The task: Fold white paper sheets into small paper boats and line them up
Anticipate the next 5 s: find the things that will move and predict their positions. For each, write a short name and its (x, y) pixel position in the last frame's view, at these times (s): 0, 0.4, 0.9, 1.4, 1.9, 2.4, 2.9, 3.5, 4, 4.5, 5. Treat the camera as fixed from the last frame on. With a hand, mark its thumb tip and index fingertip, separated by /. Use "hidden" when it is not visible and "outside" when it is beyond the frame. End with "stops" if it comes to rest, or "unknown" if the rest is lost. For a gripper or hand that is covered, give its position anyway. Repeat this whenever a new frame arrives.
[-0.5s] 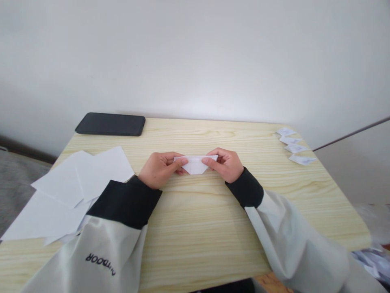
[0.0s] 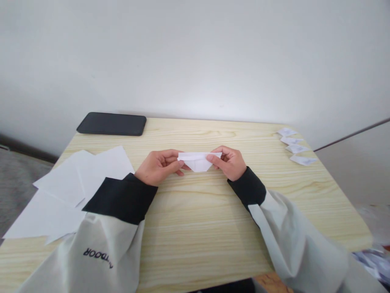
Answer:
folded white paper boat: (198, 161) (199, 160) (198, 161) (196, 163) (194, 169) (198, 166) (191, 169) (197, 161) (192, 161) (193, 156) (192, 154)
left hand: (190, 163)/(189, 158) (189, 156)/(189, 164) (190, 159)/(189, 165) (192, 160)/(189, 165) (192, 166)/(191, 168) (191, 165)/(191, 162) (193, 167)/(191, 167) (187, 159)/(184, 160) (183, 164)/(189, 164) (181, 162)/(188, 160) (177, 159)/(187, 158)
right hand: (206, 157)/(209, 158) (206, 156)/(210, 159) (205, 158)/(210, 160) (204, 161)/(207, 162) (200, 165)/(202, 170) (208, 160)/(205, 165) (197, 168)/(198, 167) (209, 157)/(206, 161) (203, 164)/(202, 165) (207, 158)/(202, 160) (205, 160)/(201, 159)

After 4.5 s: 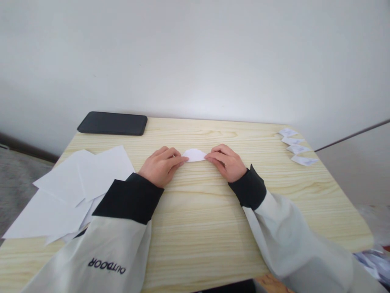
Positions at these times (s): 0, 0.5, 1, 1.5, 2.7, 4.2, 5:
folded white paper boat: (194, 155) (193, 154) (193, 156) (192, 156) (192, 157) (195, 158) (194, 165)
left hand: (183, 162)/(189, 160) (178, 159)/(188, 158) (185, 162)/(187, 160) (182, 157)/(185, 158) (178, 158)/(181, 154) (192, 163)/(193, 161) (191, 163)/(192, 165)
right hand: (209, 158)/(204, 160) (206, 160)/(202, 159) (206, 158)/(201, 156) (206, 157)/(197, 154) (208, 160)/(192, 163) (203, 160)/(199, 161) (199, 165)/(196, 166)

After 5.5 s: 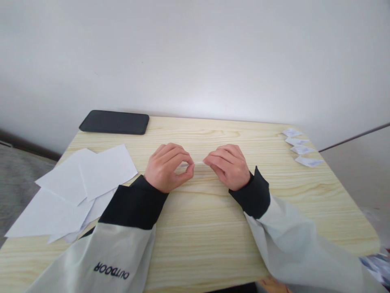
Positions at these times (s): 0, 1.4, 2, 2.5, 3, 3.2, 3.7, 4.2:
left hand: (191, 163)/(191, 165) (194, 161)/(193, 161) (193, 161)/(191, 161) (192, 161)/(191, 156) (193, 162)/(191, 158) (196, 166)/(195, 157) (193, 164)/(192, 164) (193, 165)/(195, 151)

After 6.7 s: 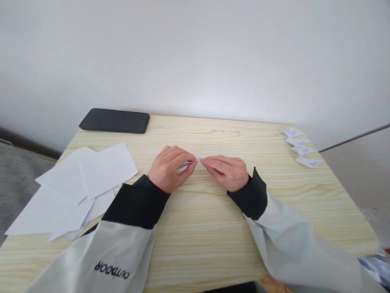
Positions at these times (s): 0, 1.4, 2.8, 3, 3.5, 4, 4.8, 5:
folded white paper boat: (188, 164) (189, 166) (198, 165) (198, 165) (201, 160) (196, 156) stops
left hand: (194, 162)/(195, 164) (195, 163)/(195, 165) (195, 162)/(197, 163) (195, 160)/(198, 162) (197, 159)/(200, 161) (191, 158)/(193, 153) (180, 158)/(189, 153) (180, 158)/(189, 153)
right hand: (207, 165)/(198, 164) (206, 167)/(201, 167) (202, 165)/(201, 165) (201, 165)/(201, 164) (204, 162)/(202, 162) (211, 160)/(208, 161) stops

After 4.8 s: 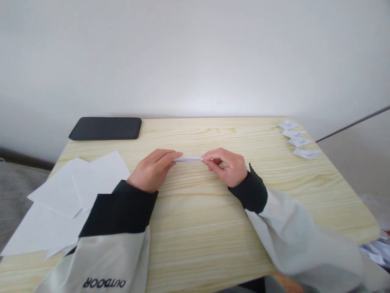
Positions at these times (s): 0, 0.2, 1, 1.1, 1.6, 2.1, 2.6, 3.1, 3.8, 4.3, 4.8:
folded white paper boat: (188, 160) (189, 160) (192, 169) (192, 168) (177, 172) (176, 174) (177, 190) (178, 190) (180, 185) (192, 165) (199, 167)
left hand: (174, 161)/(183, 155) (174, 162)/(183, 155) (191, 169)/(191, 168) (191, 169)/(192, 169) (191, 169)/(191, 170) (192, 170)/(190, 174) (193, 170)/(193, 177) (194, 171)/(192, 176) (197, 172)/(193, 175) (190, 171)/(190, 160) (191, 167)/(187, 164)
right hand: (206, 161)/(204, 163) (207, 160)/(204, 163) (198, 170)/(194, 171) (198, 169)/(195, 170) (196, 171)/(197, 170) (198, 173)/(196, 173) (200, 176)/(194, 175) (198, 175)/(198, 177) (198, 172)/(201, 179) (204, 165)/(202, 165) (200, 171)/(199, 166)

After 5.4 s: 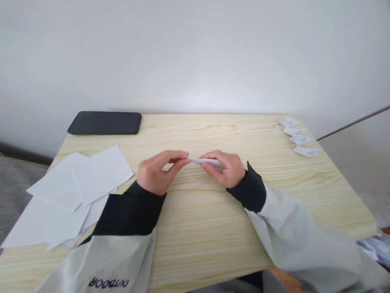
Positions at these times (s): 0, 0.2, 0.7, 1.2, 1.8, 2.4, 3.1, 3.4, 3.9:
folded white paper boat: (204, 162) (204, 162) (204, 162) (203, 160) (203, 163) (206, 164) (205, 162) (202, 158) (201, 154)
left hand: (189, 161)/(187, 158) (188, 161)/(187, 161) (186, 159)/(183, 153) (189, 160)/(179, 156) (189, 161)/(185, 160) (191, 158)/(190, 164) (188, 161)/(186, 165) (187, 157)/(184, 164) (191, 162)/(186, 157)
right hand: (203, 165)/(201, 163) (203, 165)/(200, 164) (201, 164)/(201, 163) (203, 163)/(204, 161) (201, 168)/(204, 165) (203, 168)/(202, 166) (198, 164)/(200, 163) (204, 158)/(202, 156) (207, 153)/(205, 143)

